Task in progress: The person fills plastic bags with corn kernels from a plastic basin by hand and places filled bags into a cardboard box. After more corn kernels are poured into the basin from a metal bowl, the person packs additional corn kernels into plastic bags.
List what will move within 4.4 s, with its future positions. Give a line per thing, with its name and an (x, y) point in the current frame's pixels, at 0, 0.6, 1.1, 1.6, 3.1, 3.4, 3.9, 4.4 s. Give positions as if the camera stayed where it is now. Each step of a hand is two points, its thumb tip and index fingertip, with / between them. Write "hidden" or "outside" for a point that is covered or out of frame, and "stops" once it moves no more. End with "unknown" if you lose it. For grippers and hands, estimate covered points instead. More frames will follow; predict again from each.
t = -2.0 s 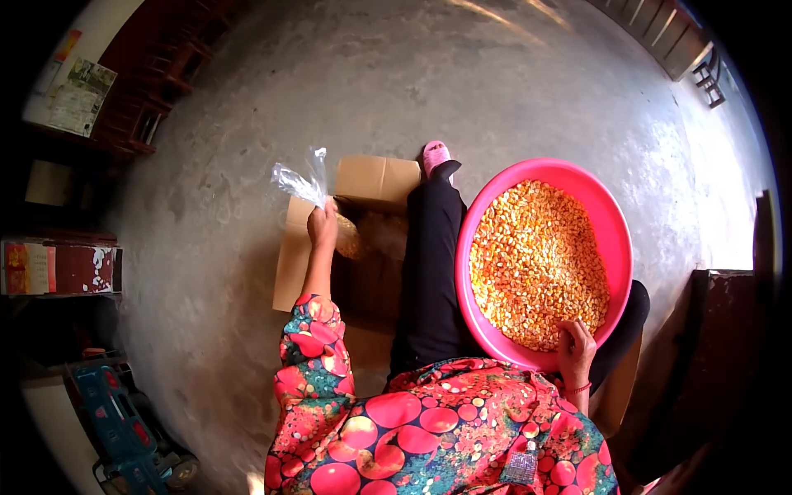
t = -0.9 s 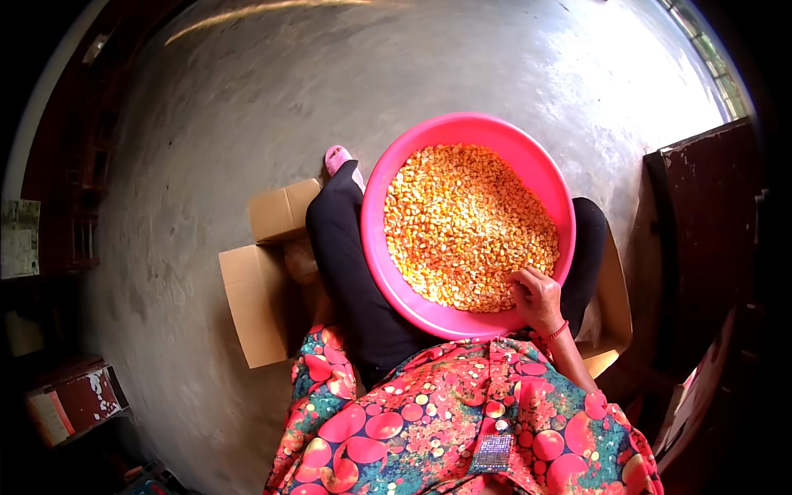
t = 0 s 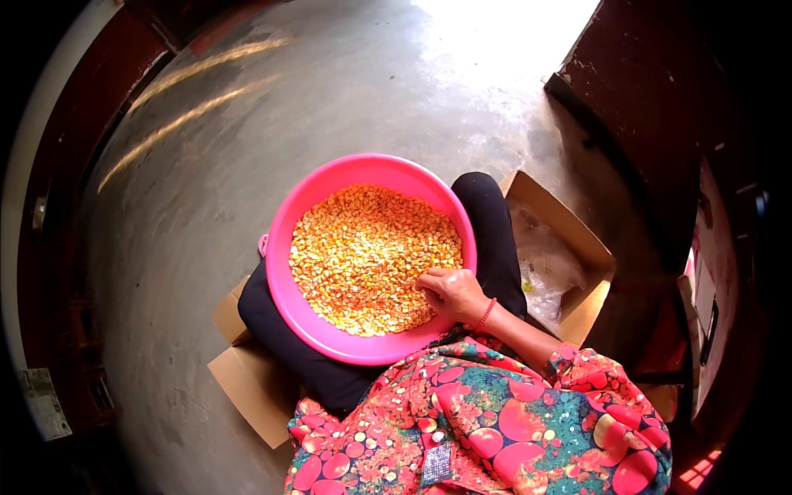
clear plastic bag with yellow print: (535, 285) (535, 285) (535, 285) (529, 281) (538, 256) (436, 218) (366, 299) (353, 279)
left hand: (299, 347)/(298, 343) (256, 347)/(254, 342) (280, 262)/(258, 240) (286, 263)/(263, 241) (286, 265)/(263, 241) (320, 272)/(297, 248) (344, 307)/(340, 275) (274, 301)/(262, 289)
right hand: (429, 293)/(422, 288) (429, 293)/(427, 288) (448, 284)/(440, 280) (513, 288)/(511, 287) (550, 236)/(550, 223) (470, 267)/(455, 258) (417, 290)/(405, 249) (454, 257)/(447, 252)

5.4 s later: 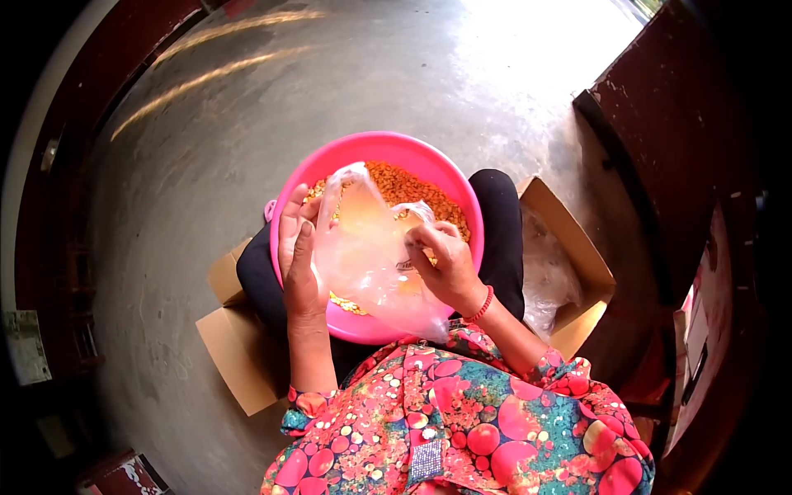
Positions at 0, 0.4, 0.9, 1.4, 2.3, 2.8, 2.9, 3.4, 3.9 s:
clear plastic bag with yellow print: (375, 256) (411, 210) (389, 234) (383, 252) (390, 224) (363, 253) (359, 257) (327, 287) (381, 247)
left hand: (308, 226)/(303, 190) (421, 267)/(376, 224) (281, 243)/(291, 212) (330, 240)/(326, 233) (340, 272)/(304, 217) (329, 274)/(317, 238) (341, 304)/(314, 242) (298, 302)/(301, 275) (351, 284)/(354, 273)
right hand: (411, 249)/(415, 247) (453, 206)/(458, 206) (477, 205)/(469, 209) (435, 269)/(411, 231) (408, 246)/(405, 208) (377, 297)/(363, 274) (366, 302)/(352, 277) (354, 321)/(337, 280) (391, 259)/(387, 243)

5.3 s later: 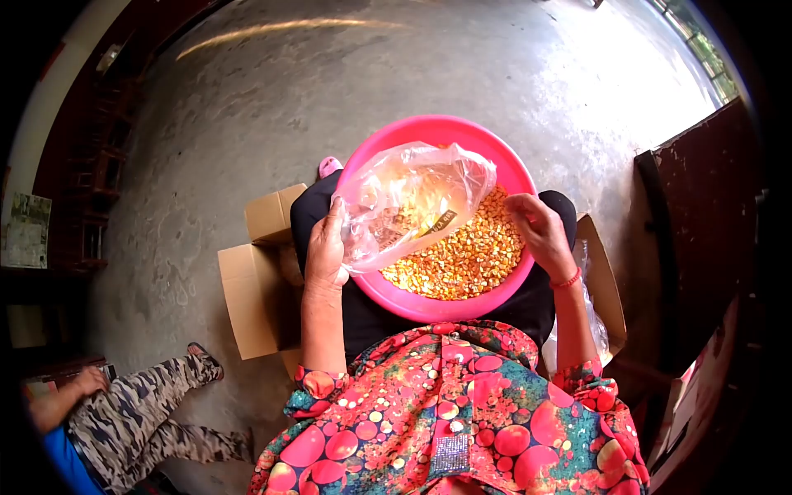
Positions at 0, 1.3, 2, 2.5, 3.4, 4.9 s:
clear plastic bag with yellow print: (415, 204) (440, 188) (473, 200) (469, 196) (492, 182) (472, 185)
left hand: (342, 202)/(363, 205) (404, 216)/(407, 183) (430, 235)/(422, 195) (415, 222)/(406, 185) (456, 176)/(434, 138) (443, 206)/(418, 168)
right hand: (512, 216)/(507, 204) (477, 223)/(474, 221) (463, 185)/(456, 193) (473, 176)/(489, 149) (411, 222)/(404, 208) (470, 168)/(465, 164)

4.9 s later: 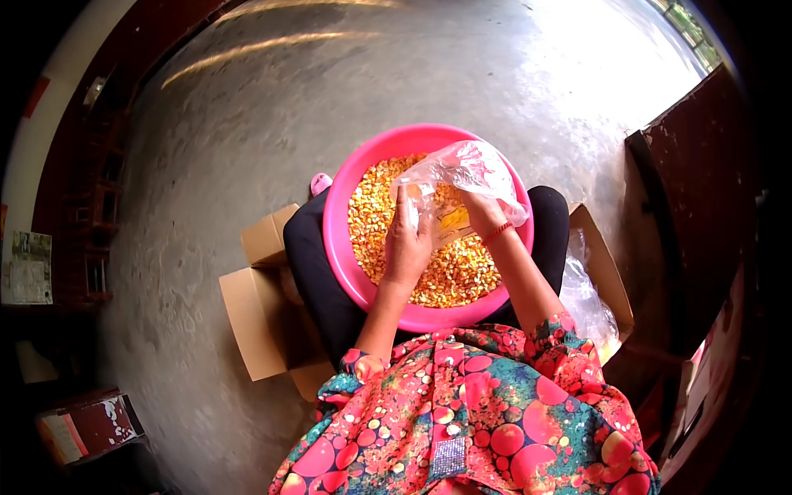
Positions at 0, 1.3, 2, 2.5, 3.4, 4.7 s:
clear plastic bag with yellow print: (458, 192) (444, 300) (442, 282) (431, 280) (429, 265) (435, 280)
left hand: (429, 218)/(400, 182) (379, 314)/(412, 277) (394, 267)/(397, 243) (393, 263)/(377, 223) (402, 278)/(383, 239) (384, 282)/(380, 264)
right hand: (455, 175)/(450, 171) (481, 241)/(478, 223) (465, 245)/(459, 238) (454, 214)/(444, 231) (438, 268)/(425, 221) (430, 304)/(425, 294)

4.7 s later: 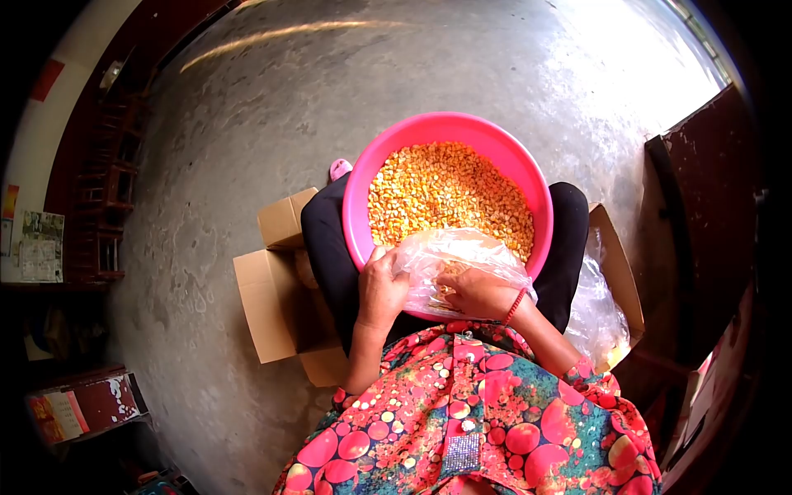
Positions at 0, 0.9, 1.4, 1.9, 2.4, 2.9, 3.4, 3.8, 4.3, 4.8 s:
clear plastic bag with yellow print: (455, 270) (476, 281) (469, 288) (462, 292) (459, 294) stops
open cardboard box with wide flaps: (293, 290) (293, 290) (293, 290) (293, 290) (293, 290) (293, 290) (293, 290) (293, 290) (293, 290) (298, 323)
left hand: (404, 269)/(401, 250) (461, 302)/(458, 285) (454, 296)/(452, 282) (455, 294)/(453, 275) (452, 302)/(459, 277) (459, 300)/(460, 279) (455, 300)/(461, 278) (460, 301)/(460, 284) (388, 315)/(355, 287) (355, 317)/(347, 313)
right hand: (449, 294)/(444, 283) (515, 237)/(512, 234) (499, 257)/(495, 253) (472, 312)/(479, 271) (477, 304)/(474, 296) (480, 302)/(476, 295) stops

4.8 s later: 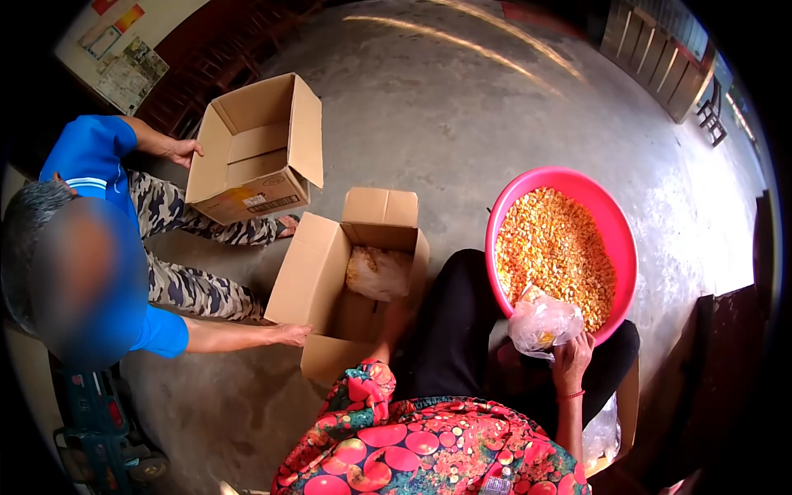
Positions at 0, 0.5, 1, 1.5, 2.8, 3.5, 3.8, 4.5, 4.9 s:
clear plastic bag with yellow print: (544, 324) (545, 324) (544, 323) (545, 326) (553, 321) (553, 321) (548, 324) (559, 323) (562, 315)
open cardboard box with wide flaps: (359, 285) (392, 269) (397, 263) (404, 257) (396, 269) stops
empty cardboard box with barcode label: (254, 151) (254, 151) (254, 151) (254, 151) (287, 414) (282, 354) (289, 357) stops
left hand: (417, 310)/(409, 303) (431, 305)/(428, 297) (427, 290)/(417, 281) (446, 275)/(447, 253) (300, 402)/(302, 407) (288, 310)/(280, 309) (317, 338)/(293, 336) (560, 327)/(567, 276) (535, 279)/(545, 271)
right hand: (559, 342)/(563, 339) (559, 342)/(564, 341) (559, 343)/(564, 342) (559, 345)/(563, 338) (563, 341)/(567, 332) (563, 343)/(566, 336) (559, 343)/(564, 341) (560, 344)/(565, 336) (605, 310)/(596, 306)

